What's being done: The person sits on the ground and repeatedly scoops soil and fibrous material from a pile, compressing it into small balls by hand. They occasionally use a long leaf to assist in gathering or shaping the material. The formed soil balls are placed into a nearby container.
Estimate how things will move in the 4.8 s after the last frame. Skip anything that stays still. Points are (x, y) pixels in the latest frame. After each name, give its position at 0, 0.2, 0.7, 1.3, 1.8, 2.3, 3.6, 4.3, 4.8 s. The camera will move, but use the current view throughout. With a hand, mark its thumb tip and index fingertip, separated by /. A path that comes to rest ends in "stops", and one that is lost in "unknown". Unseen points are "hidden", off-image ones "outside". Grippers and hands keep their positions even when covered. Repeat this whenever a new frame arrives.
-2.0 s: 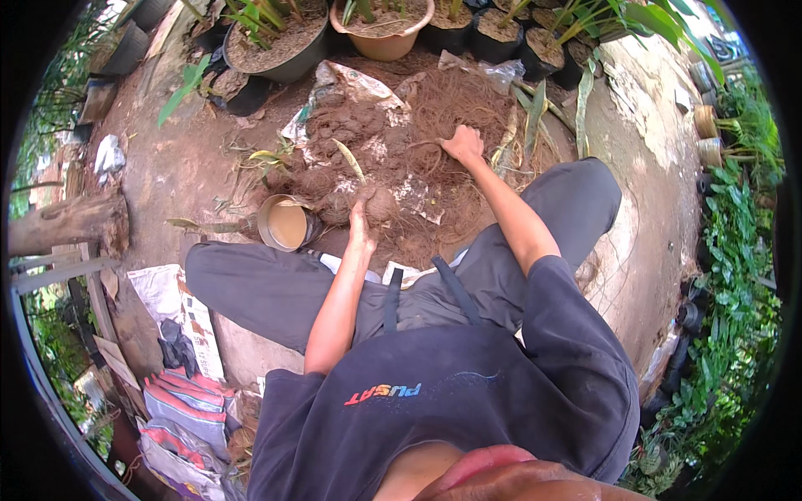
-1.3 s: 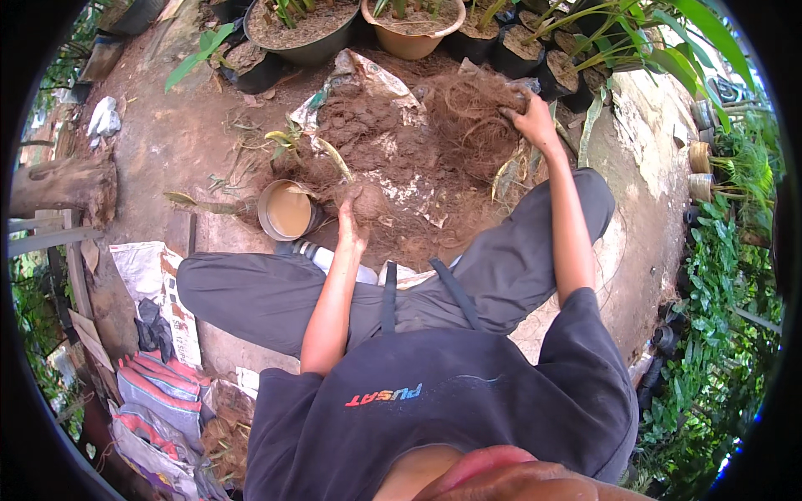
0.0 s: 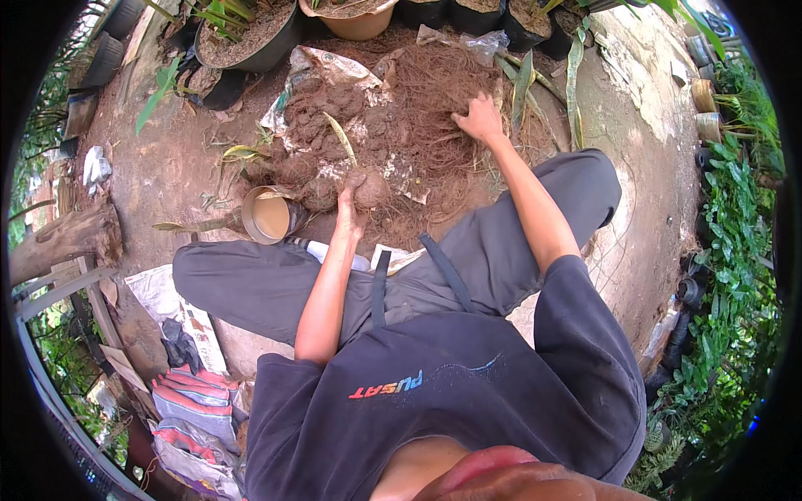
clump of brown coconut fiber: (444, 103) (443, 97) (459, 82) (443, 91) (441, 97) (429, 89) (428, 94) (447, 81) (450, 98)
left hand: (359, 178)/(365, 172) (358, 177)/(365, 171) (355, 176)/(361, 171) (353, 172)/(359, 166) (349, 175)/(357, 170) (348, 177)/(357, 171) (345, 187)/(354, 183) (351, 174)/(359, 169) (355, 174)/(362, 170)
right hand: (456, 116)/(471, 97) (458, 98)/(467, 81) (500, 61)/(493, 58) (472, 97)/(473, 77) (458, 112)/(451, 84) (460, 83)/(455, 72) (412, 124)/(420, 90) (482, 59)/(467, 56) (493, 112)/(491, 109)

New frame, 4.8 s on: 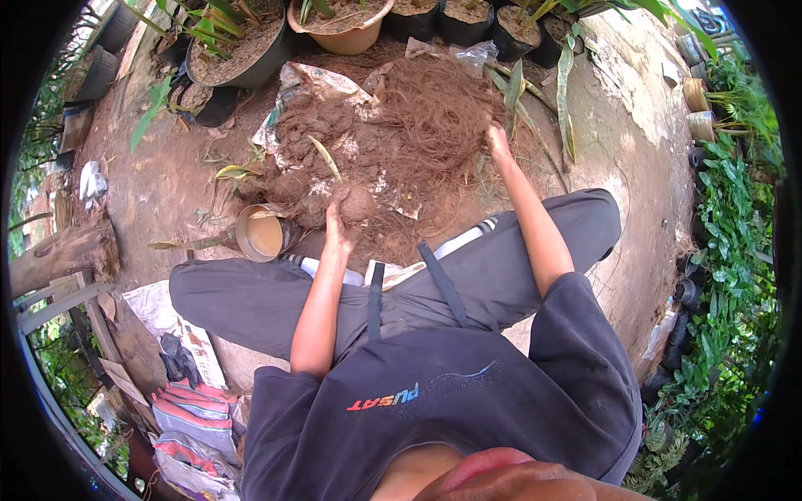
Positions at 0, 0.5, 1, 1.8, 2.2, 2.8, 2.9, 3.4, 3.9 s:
soil ball with snake plant leaf: (355, 203) (349, 206) (349, 206) (350, 205) (349, 206) (350, 205) (351, 206) (377, 181) (415, 149)
clump of brown coconut fiber: (439, 110) (427, 103) (437, 88) (435, 127) (429, 127) (448, 104) (457, 101) (457, 125) (471, 140)
left hand: (345, 192)/(352, 187) (343, 193)/(350, 186) (340, 196)/(348, 190) (340, 195)/(347, 189) (340, 196)/(347, 189) (341, 195)/(349, 189) (343, 195)/(350, 188) (358, 170)/(391, 154) (387, 138)/(424, 124)
right hand: (482, 123)/(480, 121) (452, 105)/(474, 86) (464, 96)/(458, 72) (485, 148)/(468, 148) (452, 153)/(461, 159) (491, 104)/(500, 95) (500, 96)/(500, 85) (484, 93)/(467, 93) (475, 109)/(459, 111)

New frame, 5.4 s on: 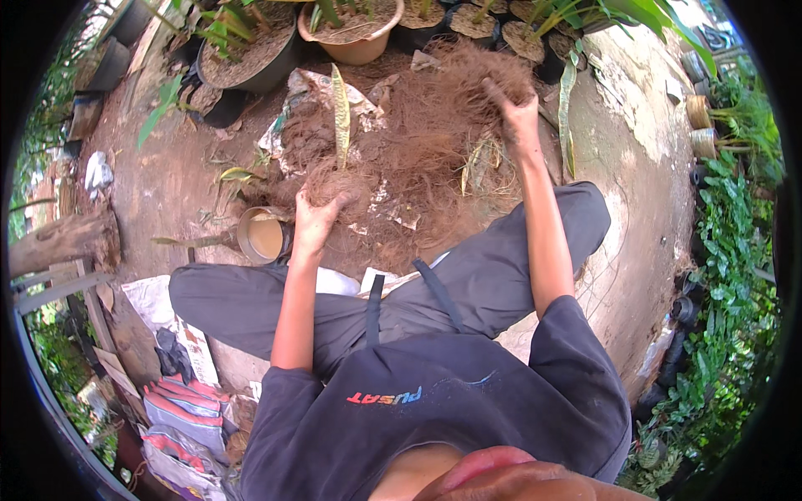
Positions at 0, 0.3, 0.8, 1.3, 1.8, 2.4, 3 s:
soil ball with snake plant leaf: (333, 188) (289, 215) (303, 215) (308, 220) (313, 220) (341, 217) (315, 206)
clump of brown coconut fiber: (482, 83) (404, 113) (325, 181) (297, 211) (324, 217) (350, 219) (321, 207)
left hand: (351, 195)/(332, 172) (299, 218)/(282, 184) (305, 216)/(296, 202) (291, 235)/(310, 207) (299, 223)/(319, 197) (314, 212)/(340, 193) (305, 211)/(324, 191)
right hand: (483, 86)/(490, 67) (393, 119)/(404, 99) (319, 196)/(329, 178) (315, 273)/(292, 247) (276, 298)/(289, 248) (323, 181)/(344, 160) (250, 182)/(250, 156)

